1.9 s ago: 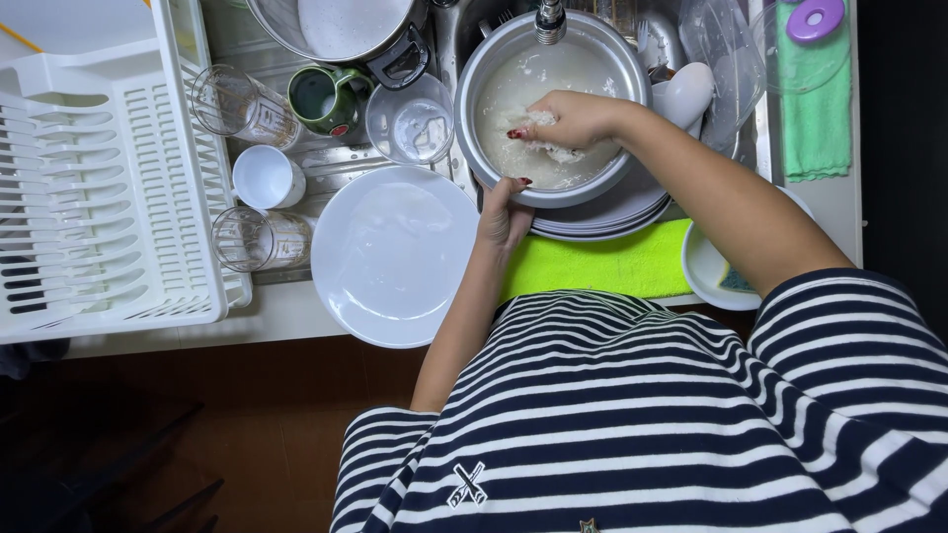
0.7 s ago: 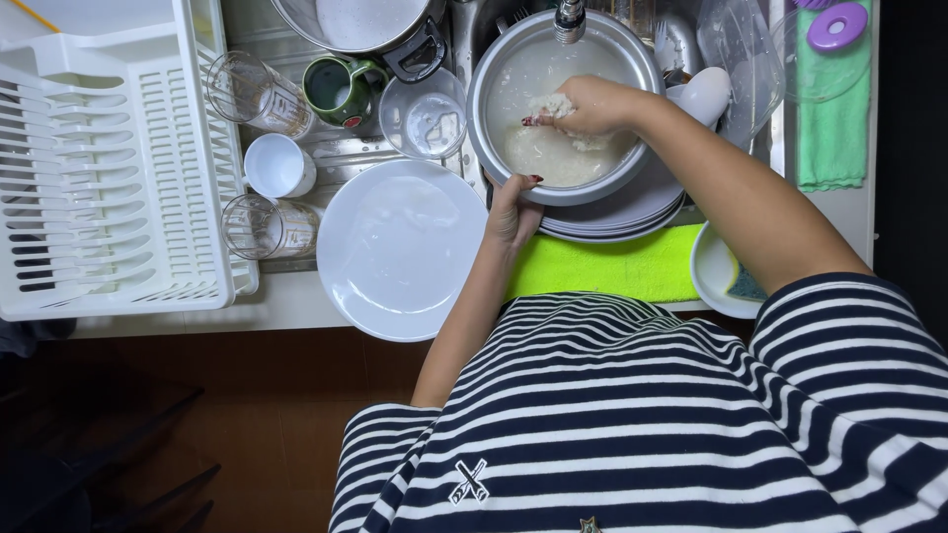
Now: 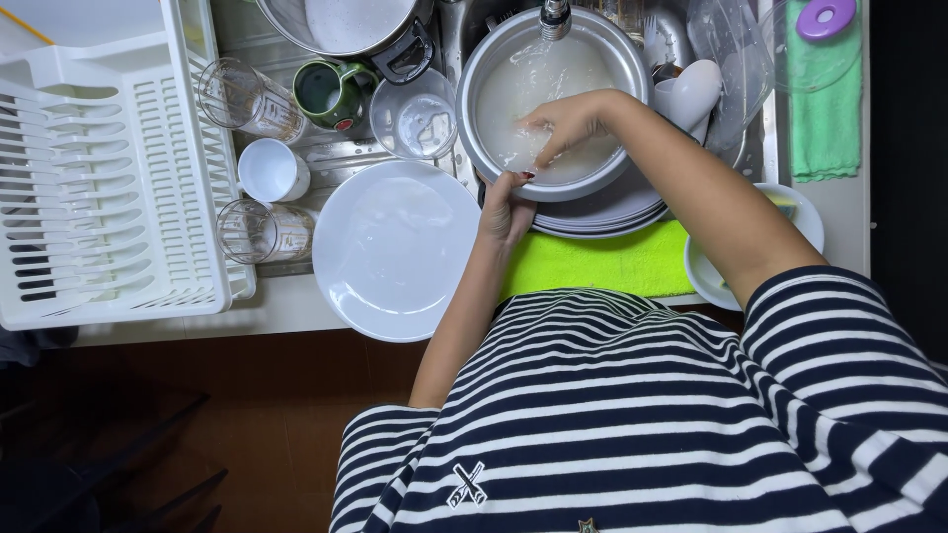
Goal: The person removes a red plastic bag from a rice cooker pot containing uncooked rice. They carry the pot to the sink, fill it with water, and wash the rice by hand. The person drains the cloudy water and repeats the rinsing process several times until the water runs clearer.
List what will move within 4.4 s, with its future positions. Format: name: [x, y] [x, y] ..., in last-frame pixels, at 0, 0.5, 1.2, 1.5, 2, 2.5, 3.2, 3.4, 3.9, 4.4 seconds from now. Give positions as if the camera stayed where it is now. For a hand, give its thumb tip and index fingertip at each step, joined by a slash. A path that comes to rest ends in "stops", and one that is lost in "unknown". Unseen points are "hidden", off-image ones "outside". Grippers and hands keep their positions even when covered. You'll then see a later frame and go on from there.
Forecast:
white rice: [545, 126] [554, 108] [545, 126] [546, 135] [554, 105] [554, 137] [556, 100] [553, 114] [544, 140] [549, 102]
right hand: [542, 169]/[523, 132] [534, 115]/[563, 115] [531, 169]/[501, 145] [537, 162]/[537, 150] [544, 124]/[551, 82] [546, 175]/[543, 157] [546, 124]/[547, 69] [533, 149]/[526, 78] [538, 169]/[528, 156] [549, 115]/[553, 85]

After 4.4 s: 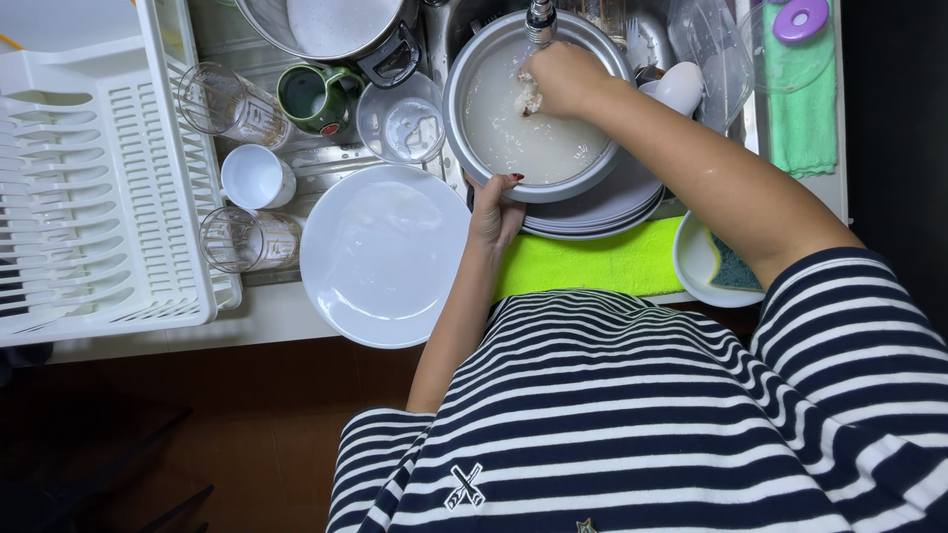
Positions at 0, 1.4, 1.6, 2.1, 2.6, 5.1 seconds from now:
white rice: [530, 104] [532, 121] stops
right hand: [531, 115]/[534, 87] [509, 137]/[491, 83] [523, 163]/[494, 127] [525, 138]/[530, 139] [522, 164]/[491, 90] [646, 39]/[650, 50]

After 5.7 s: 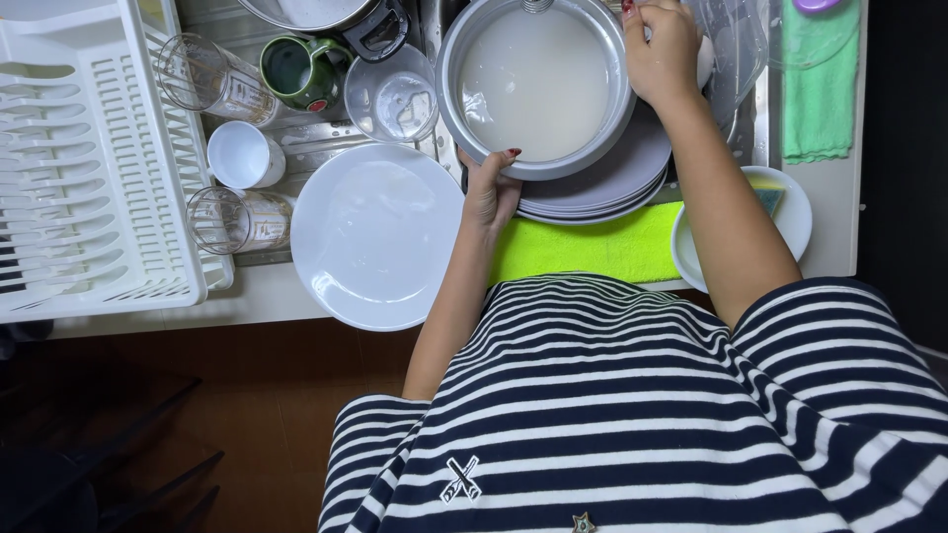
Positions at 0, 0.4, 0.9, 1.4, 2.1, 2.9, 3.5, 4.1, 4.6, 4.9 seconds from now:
silver rice cooker pot: [536, 83] [539, 84] [543, 80] [552, 84] [561, 97] [543, 109] [535, 107] [527, 107] [524, 112] [523, 115]
white rice: [533, 95] [536, 96] [543, 94] [571, 110] [563, 122] [542, 141] [535, 139] [528, 134] stops
left hand: [512, 160]/[473, 125] [514, 158]/[473, 125] [510, 154]/[491, 128] [502, 142]/[509, 135] [514, 139]/[493, 123] [500, 148]/[474, 128] [495, 145]/[462, 125] [484, 133]/[453, 116] stops
right hand: [625, 13]/[631, 30] [640, 16]/[654, 9] [622, 32]/[625, 17] [635, 53]/[642, 25] [648, 73]/[651, 51] [630, 90]/[631, 66] [625, 96]/[623, 72] [619, 100]/[617, 79] [616, 104]/[615, 85] [615, 107]/[615, 89]

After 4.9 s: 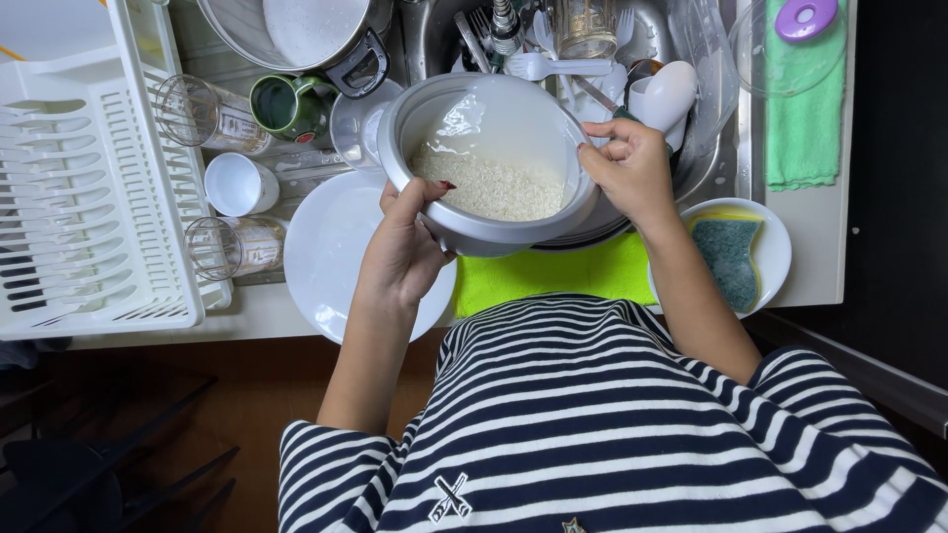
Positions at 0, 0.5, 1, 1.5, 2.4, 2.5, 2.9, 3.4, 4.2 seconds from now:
silver rice cooker pot: [487, 163] [490, 168] [490, 175] [488, 177] [488, 172] [494, 160] [520, 121] [527, 94] [524, 83]
white rice: [490, 182] [491, 185] [493, 185] [492, 183] [493, 177] [498, 169] [524, 132] [530, 105] [519, 93]
left hand: [439, 191]/[417, 165] [441, 193]/[423, 167] [441, 192]/[425, 165] [436, 188]/[425, 169] [436, 192]/[430, 178] [442, 197]/[436, 183] [476, 179]/[501, 166] [485, 155]/[477, 138] [487, 155]/[473, 135]
right hand: [582, 150]/[584, 130] [583, 156]/[582, 137] [581, 161]/[579, 144] [582, 159]/[578, 142] [583, 150]/[579, 133] [585, 140]/[583, 119] [603, 90]/[607, 61] [607, 79]/[617, 39] unknown

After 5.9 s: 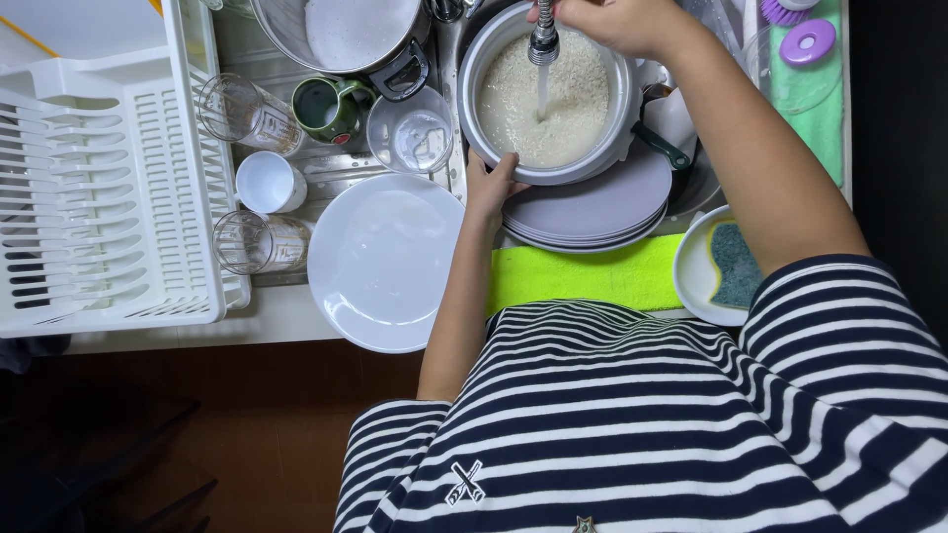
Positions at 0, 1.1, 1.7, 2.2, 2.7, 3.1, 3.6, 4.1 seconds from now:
flexible chrome faucet nozzle: [544, 43] hidden hidden [567, 21] [557, 52] [533, 60] [518, 57] [557, 40]

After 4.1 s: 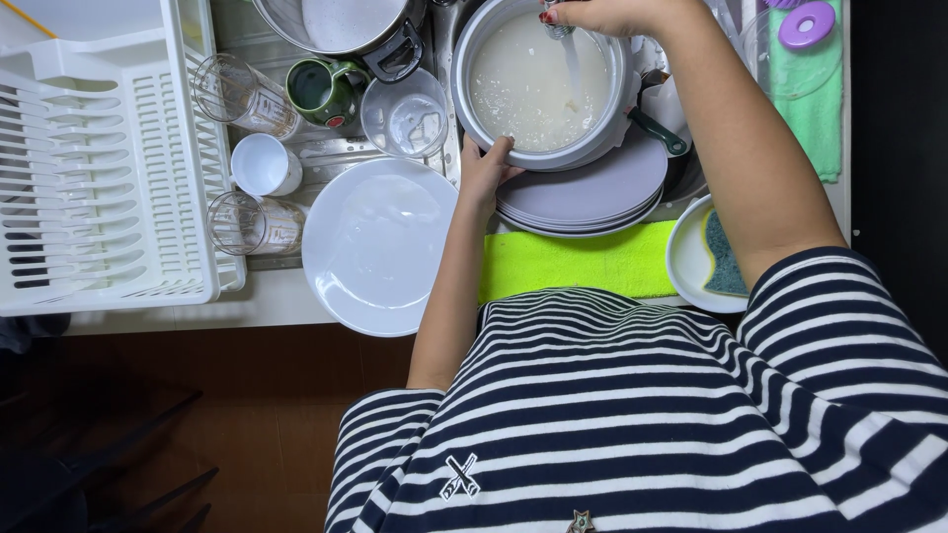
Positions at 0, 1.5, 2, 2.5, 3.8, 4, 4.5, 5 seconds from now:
silver rice cooker pot: [544, 80] [537, 77] [540, 79] [546, 78] [546, 81] [551, 88] [545, 102] [545, 99]
white rice: [539, 86] [535, 83] [539, 85] [544, 84] [544, 92] [551, 98] [547, 119] [545, 116]

